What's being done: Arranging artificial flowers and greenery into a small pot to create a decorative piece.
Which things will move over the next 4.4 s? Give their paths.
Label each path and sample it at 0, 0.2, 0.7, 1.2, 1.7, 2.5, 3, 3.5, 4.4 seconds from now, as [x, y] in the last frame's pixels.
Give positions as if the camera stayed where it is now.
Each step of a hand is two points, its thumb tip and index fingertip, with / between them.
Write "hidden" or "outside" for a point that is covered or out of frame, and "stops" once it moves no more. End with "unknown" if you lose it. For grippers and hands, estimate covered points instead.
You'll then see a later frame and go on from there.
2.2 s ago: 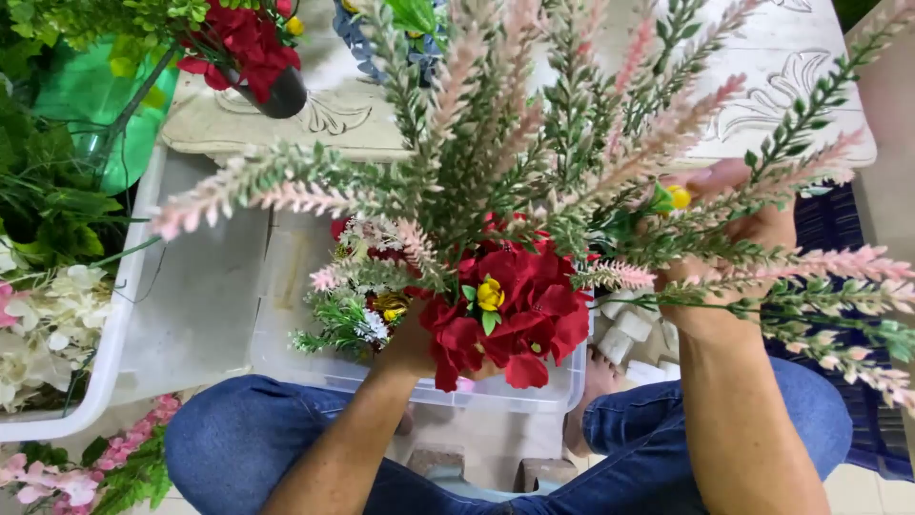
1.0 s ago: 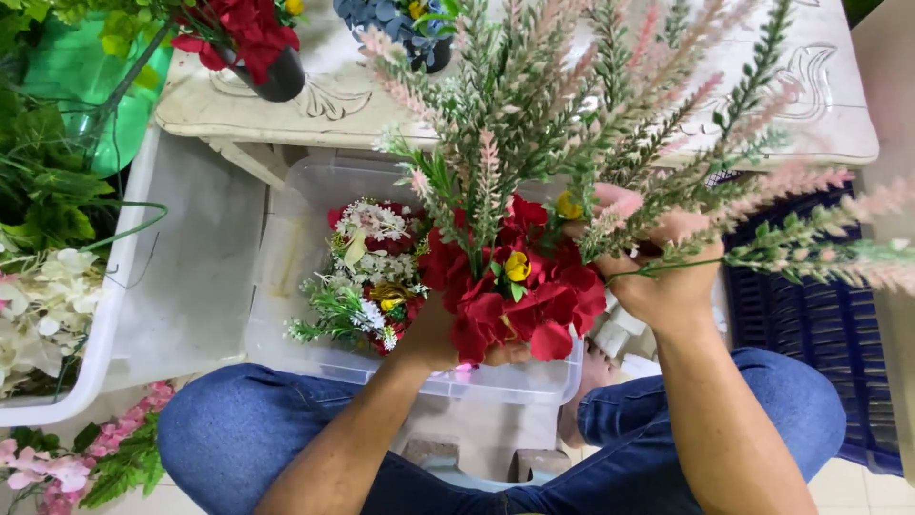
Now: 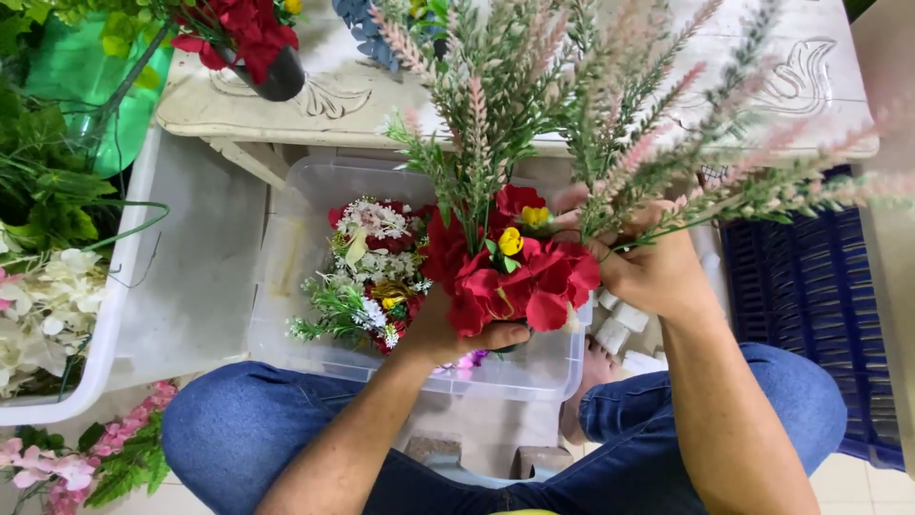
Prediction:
black pot with red flowers and pink-tipped greenery: [509, 240] [508, 240] [507, 241] [493, 223] [480, 231] [461, 218] [486, 182] [558, 143] [594, 148]
left hand: [526, 341]/[520, 269] [521, 338]/[515, 267] [524, 337]/[516, 264] [517, 314]/[504, 250] [519, 316]/[499, 254] [508, 300]/[482, 240] [523, 280]/[498, 210] [590, 255]/[577, 215] [570, 209]/[566, 156]
right hand: [562, 232]/[547, 220] [556, 241]/[543, 214] [553, 237]/[539, 238] [719, 184]/[687, 198] [505, 257]/[511, 232] [525, 272]/[513, 245] [616, 228]/[612, 233] [526, 255]/[559, 179] [583, 228]/[574, 187]

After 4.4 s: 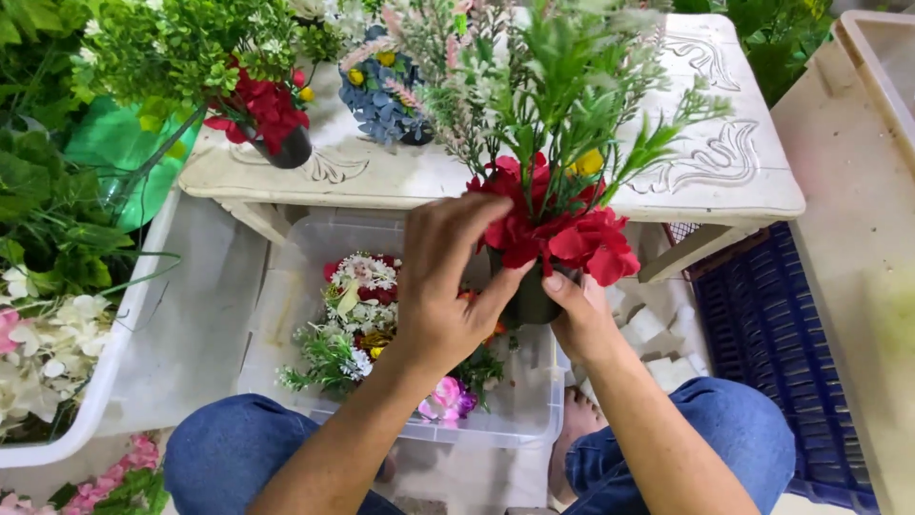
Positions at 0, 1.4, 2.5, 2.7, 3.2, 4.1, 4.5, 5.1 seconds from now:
black pot with red flowers and pink-tipped greenery: [549, 207] [525, 219] [568, 215] [561, 218] [565, 214] [559, 215] [562, 214] [551, 216]
left hand: [519, 252]/[510, 210] [517, 256]/[516, 257] [534, 312]/[521, 274] [531, 295]/[520, 256] [540, 304]/[537, 302] [530, 307]/[518, 313] [523, 308]/[509, 307] [529, 275]/[512, 244]
right hand: [543, 273]/[536, 239] [528, 284]/[518, 253] [581, 301]/[552, 275] [572, 302]/[541, 269] [578, 297]/[550, 280] [567, 297]/[546, 252] [572, 297]/[549, 250] [563, 296]/[543, 263]

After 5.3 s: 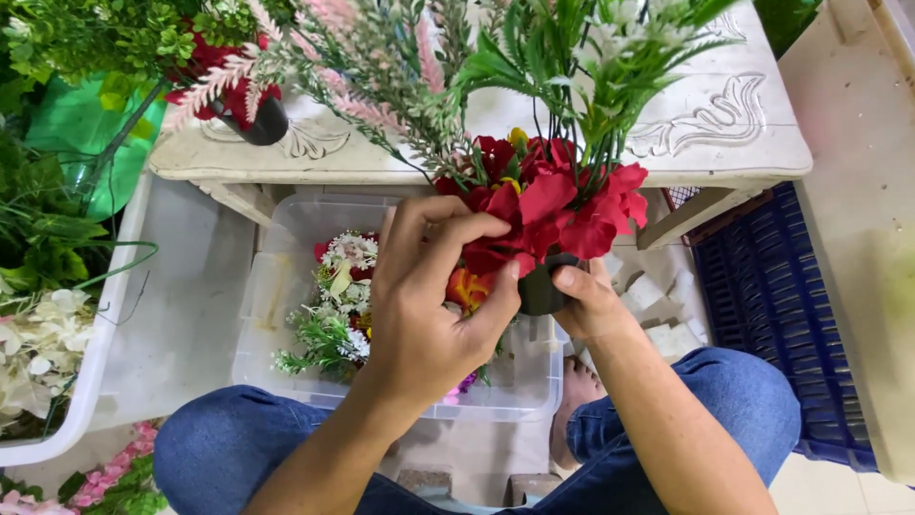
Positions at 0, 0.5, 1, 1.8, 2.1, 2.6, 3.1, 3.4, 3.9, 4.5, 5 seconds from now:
black pot with red flowers and pink-tipped greenery: [543, 186] [545, 184] [542, 184] [569, 193] [567, 189] [555, 176] [534, 184] [533, 186] [532, 187] [546, 174] [541, 178]
left hand: [513, 259]/[499, 228] [500, 271]/[524, 244] [512, 262]/[518, 251] [501, 254]/[500, 231] [517, 259]/[492, 226] [483, 243]/[462, 219] [511, 237]/[509, 229] [511, 259]/[505, 255] [534, 283]/[525, 252] [500, 264]/[486, 246] [510, 250]/[495, 215]
right hand: [556, 272]/[537, 253] [558, 270]/[535, 228] [554, 271]/[536, 223] [572, 268]/[542, 236] [563, 264]/[537, 234] [542, 267]/[530, 234] [509, 275]/[522, 278] [513, 277]/[517, 253] [513, 274]/[563, 219] [500, 261]/[533, 228] [497, 262]/[521, 231]

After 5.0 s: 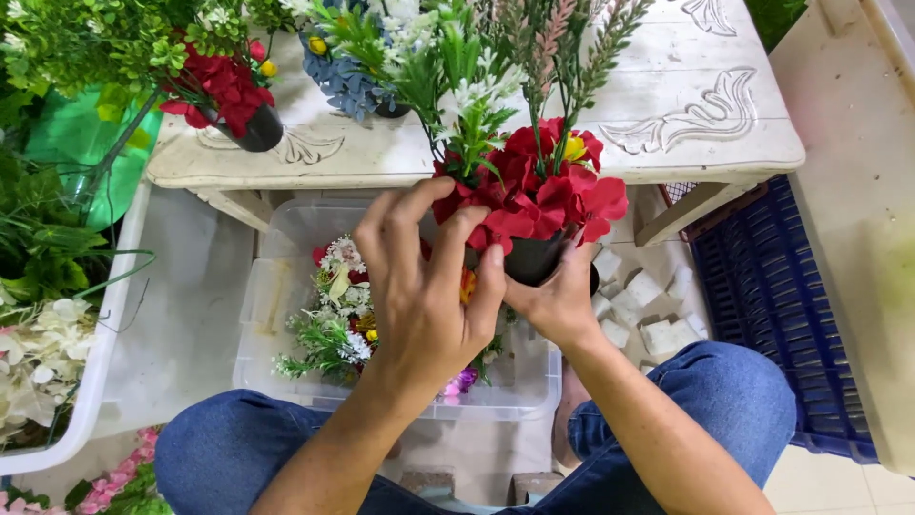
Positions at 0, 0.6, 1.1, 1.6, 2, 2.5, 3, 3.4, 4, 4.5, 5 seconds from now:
black pot with red flowers and pink-tipped greenery: [529, 175] [524, 176] [525, 177] [530, 179] [513, 185] [514, 184] [515, 183] [513, 186] stops
left hand: [496, 244]/[481, 210] [486, 250]/[484, 224] [501, 267]/[487, 262] [513, 252]/[500, 220] [512, 245]/[509, 228] [506, 275]/[508, 265] [521, 257]/[503, 250] [501, 238]/[493, 225] [491, 245]/[492, 235] [503, 276]/[496, 274] [510, 260]/[492, 245]
right hand: [489, 257]/[511, 227] [485, 259]/[502, 218] [495, 263]/[535, 218] [492, 259]/[503, 228] [495, 258]/[504, 234] [498, 255]/[506, 233] [493, 261]/[501, 238] [486, 265]/[498, 231] [479, 266]/[490, 238] [493, 268]/[507, 240] [489, 261]/[497, 236]

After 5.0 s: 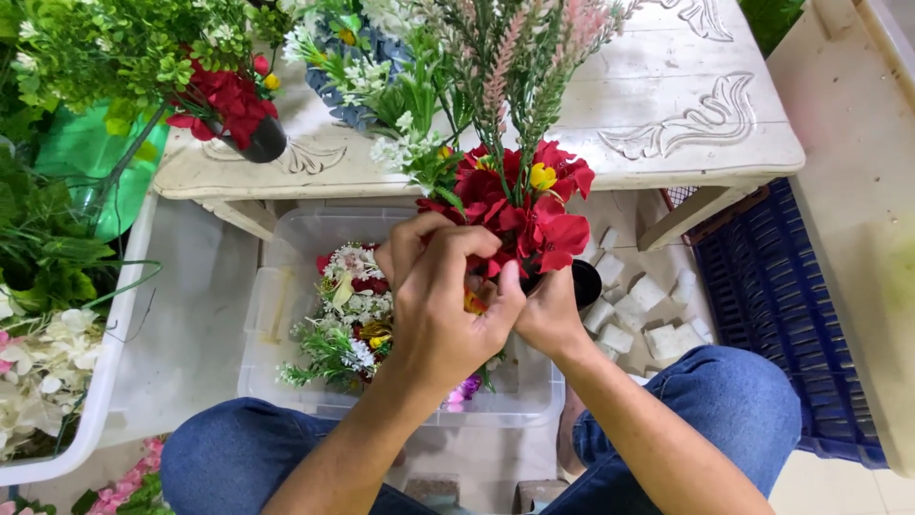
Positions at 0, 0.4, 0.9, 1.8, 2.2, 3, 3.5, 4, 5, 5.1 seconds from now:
black pot with red flowers and pink-tipped greenery: [506, 192] [504, 190] [513, 188] [507, 190] [511, 188] [507, 192] [509, 189] [510, 185] [524, 197] [525, 189]
left hand: [507, 265]/[489, 251] [492, 256]/[481, 245] [496, 243]/[488, 230] [487, 250]/[498, 245] [503, 256]/[501, 252] [508, 243]/[494, 236] [512, 259]/[503, 262] [545, 282]/[523, 267] [557, 290]/[514, 235] [550, 277]/[519, 236]
right hand: [488, 266]/[495, 241] [479, 269]/[488, 238] [482, 265]/[491, 243] [481, 270]/[488, 243] [485, 272]/[498, 259] [488, 275]/[498, 244] [500, 260]/[497, 245] [499, 271]/[518, 238] [507, 273]/[549, 223] [510, 270]/[549, 219]

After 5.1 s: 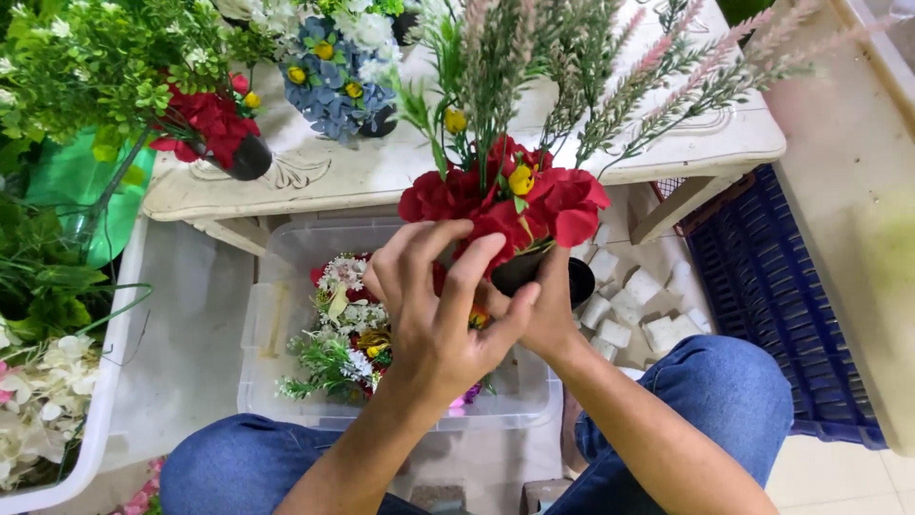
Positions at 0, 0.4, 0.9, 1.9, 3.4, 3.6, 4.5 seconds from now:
black pot with red flowers and pink-tipped greenery: [503, 192] [499, 190] [498, 188] [501, 172] [511, 154] [511, 157] [494, 149]
left hand: [525, 279]/[491, 240] [503, 273]/[470, 232] [500, 248]/[491, 236] [496, 261]/[487, 242] [492, 284]/[493, 290] [527, 286]/[512, 254] [508, 258]/[489, 208]
right hand: [493, 273]/[528, 220] [480, 275]/[517, 221] [479, 268]/[499, 232] [480, 250]/[515, 219] [472, 242]/[518, 204] [481, 233]/[525, 197] [524, 247]/[546, 227]

